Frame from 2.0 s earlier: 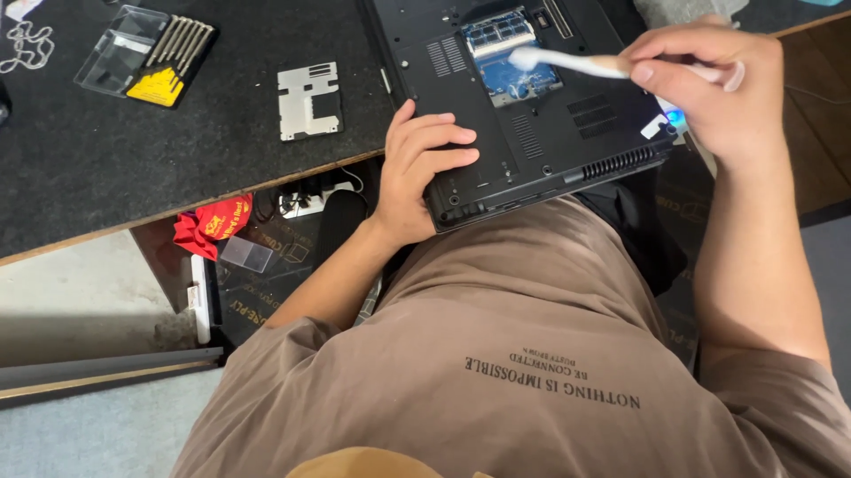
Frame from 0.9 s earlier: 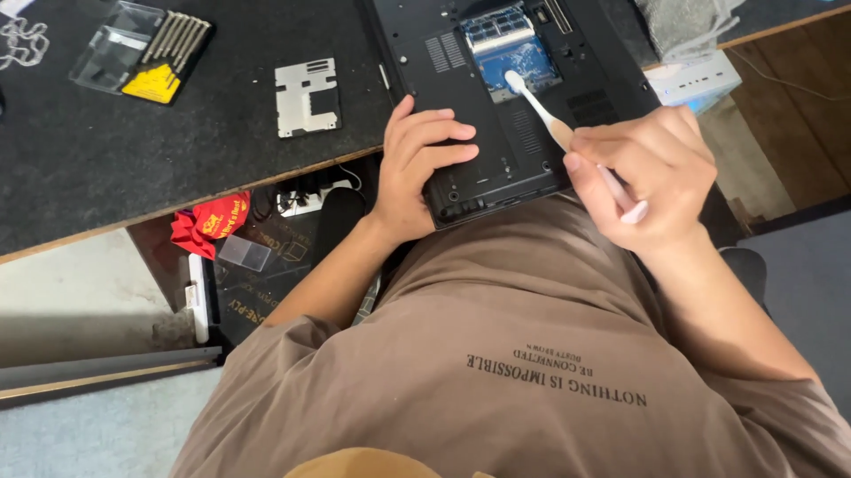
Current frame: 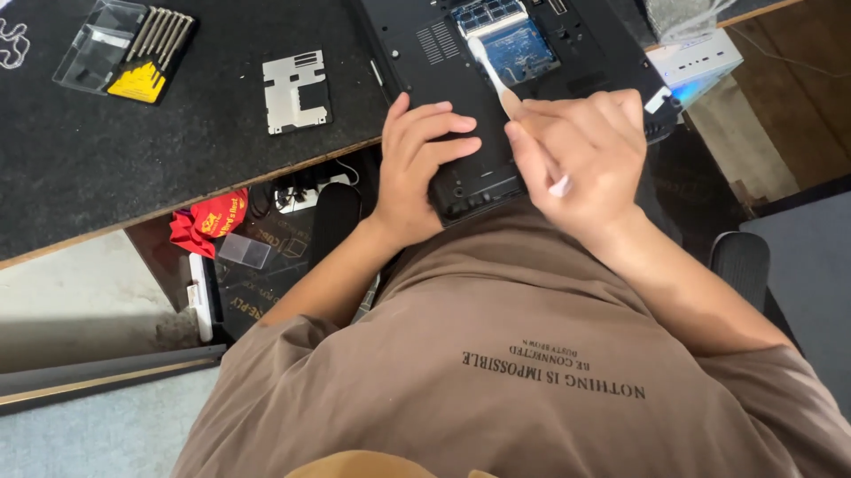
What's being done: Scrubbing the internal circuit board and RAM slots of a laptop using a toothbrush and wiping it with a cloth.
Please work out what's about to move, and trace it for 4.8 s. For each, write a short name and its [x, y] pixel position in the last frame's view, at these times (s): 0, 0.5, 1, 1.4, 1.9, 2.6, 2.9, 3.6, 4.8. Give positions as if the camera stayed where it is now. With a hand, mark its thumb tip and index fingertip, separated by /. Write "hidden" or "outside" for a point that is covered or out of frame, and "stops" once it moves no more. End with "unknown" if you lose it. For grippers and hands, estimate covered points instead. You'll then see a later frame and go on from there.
white toothbrush: [516, 112] [575, 81] [583, 90] [589, 98] [597, 102] [567, 130] [584, 125] [581, 124] [608, 118]
right hand: [519, 120]/[515, 131] [584, 75]/[575, 99] [594, 82]/[586, 104] [594, 93]/[590, 115] [623, 95]/[603, 131] [579, 137]/[572, 145] [598, 127]/[593, 134] [592, 127]/[588, 137] [620, 116]/[616, 123]

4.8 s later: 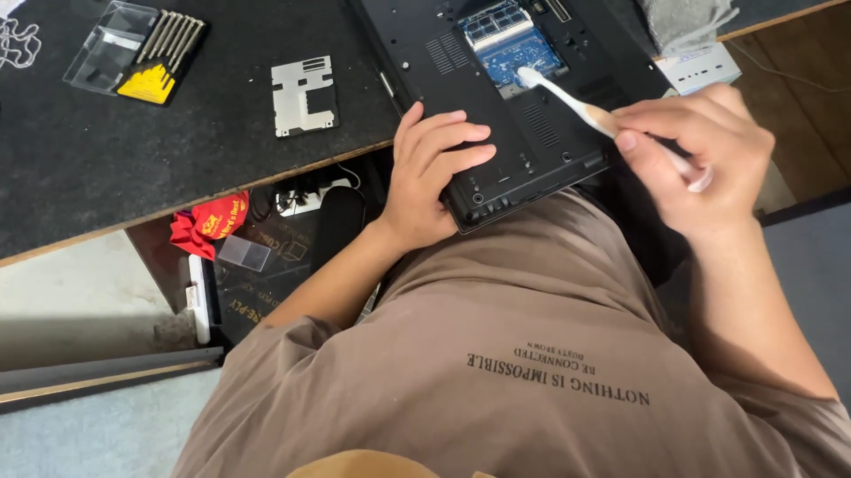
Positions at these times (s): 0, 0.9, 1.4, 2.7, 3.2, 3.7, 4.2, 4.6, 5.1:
white toothbrush: [612, 126] [588, 125] [612, 123] [611, 99] [639, 111] [614, 101] [639, 101] [641, 98] [624, 99]
right hand: [623, 125]/[619, 132] [593, 130]/[595, 138] [618, 117]/[618, 132] [623, 98]/[621, 102] [653, 104]/[651, 109] [623, 101]/[624, 103] [649, 98]/[652, 97] [650, 90]/[654, 92] [628, 101]/[632, 100]

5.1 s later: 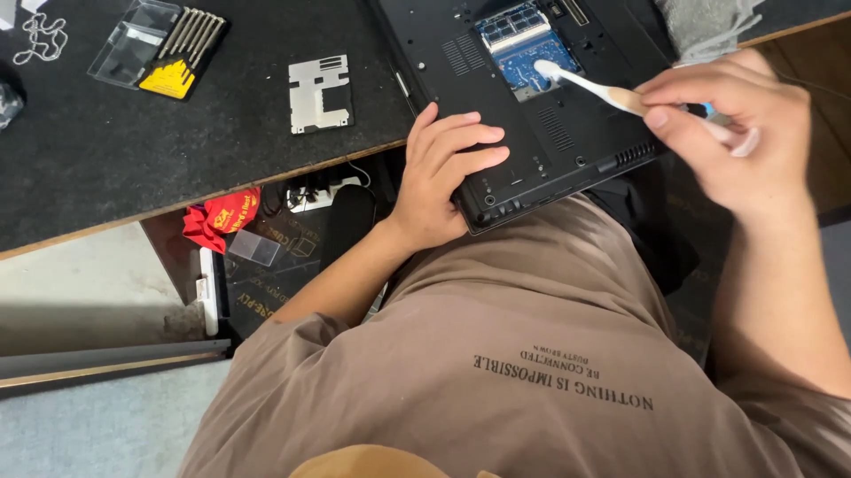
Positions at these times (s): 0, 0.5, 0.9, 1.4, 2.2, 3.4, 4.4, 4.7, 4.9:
white toothbrush: [638, 104] [657, 101] [646, 106] [640, 103] [625, 115] [615, 112] [599, 128] [598, 128] [617, 111]
right hand: [642, 106]/[647, 105] [659, 99]/[665, 98] [650, 106]/[653, 103] [651, 97]/[650, 98] [625, 122]/[629, 116] [621, 116]/[613, 118] [604, 142]/[596, 141] [601, 139]/[593, 130] [629, 119]/[615, 133]

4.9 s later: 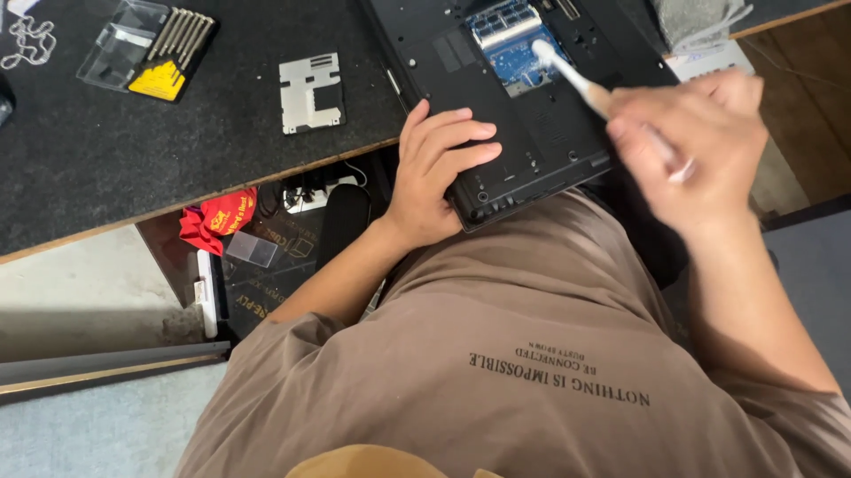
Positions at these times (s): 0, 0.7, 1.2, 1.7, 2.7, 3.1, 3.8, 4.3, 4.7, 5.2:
white toothbrush: [610, 106] [603, 118] [609, 121] [610, 119] [597, 129] [608, 115] [613, 118] [607, 128] [609, 122] [586, 128]
right hand: [622, 114]/[609, 128] [607, 131]/[605, 131] [611, 133]/[610, 133] [620, 125]/[612, 132] [603, 134]/[599, 139] [616, 123]/[612, 124] [621, 123]/[618, 129] [611, 141]/[611, 133] [616, 131]/[613, 132] [585, 145]/[582, 130]

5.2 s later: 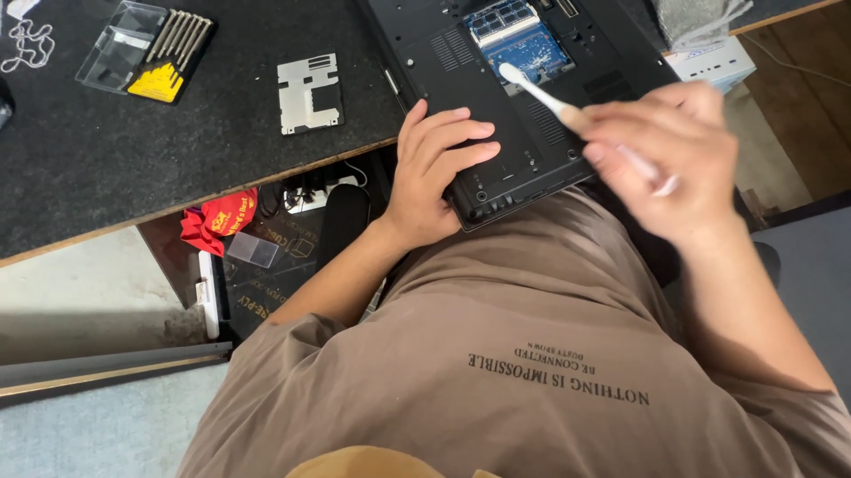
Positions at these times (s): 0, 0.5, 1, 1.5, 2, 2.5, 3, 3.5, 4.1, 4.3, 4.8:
white toothbrush: [585, 126] [595, 117] [622, 114] [597, 111] [614, 115] [612, 120] [597, 116] [600, 115] [589, 123] [586, 102] [610, 102]
right hand: [584, 143]/[580, 128] [599, 126]/[594, 130] [630, 115]/[623, 117] [604, 114]/[596, 123] [621, 119]/[618, 120] [615, 125]/[613, 128] [601, 124]/[595, 126] [607, 124]/[601, 122] [597, 139]/[590, 133] [593, 114]/[582, 117] [622, 108]/[615, 116]

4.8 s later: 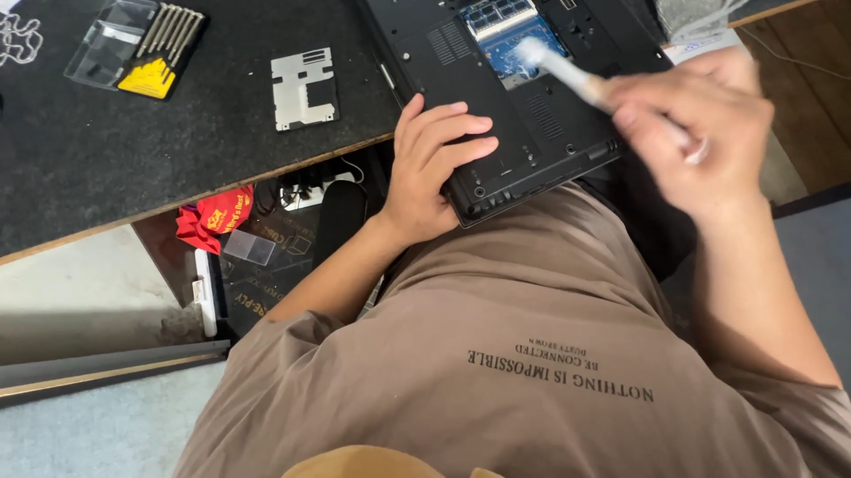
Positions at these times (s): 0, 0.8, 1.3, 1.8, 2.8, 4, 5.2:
white toothbrush: [609, 96] [607, 83] [594, 100] [593, 111] [596, 110] [598, 84] [581, 87]
right hand: [621, 102]/[614, 110] [618, 89]/[608, 95] [603, 110]/[596, 114] [598, 125]/[592, 118] [598, 123]/[595, 125] [605, 90]/[593, 94] [586, 96]/[571, 89]

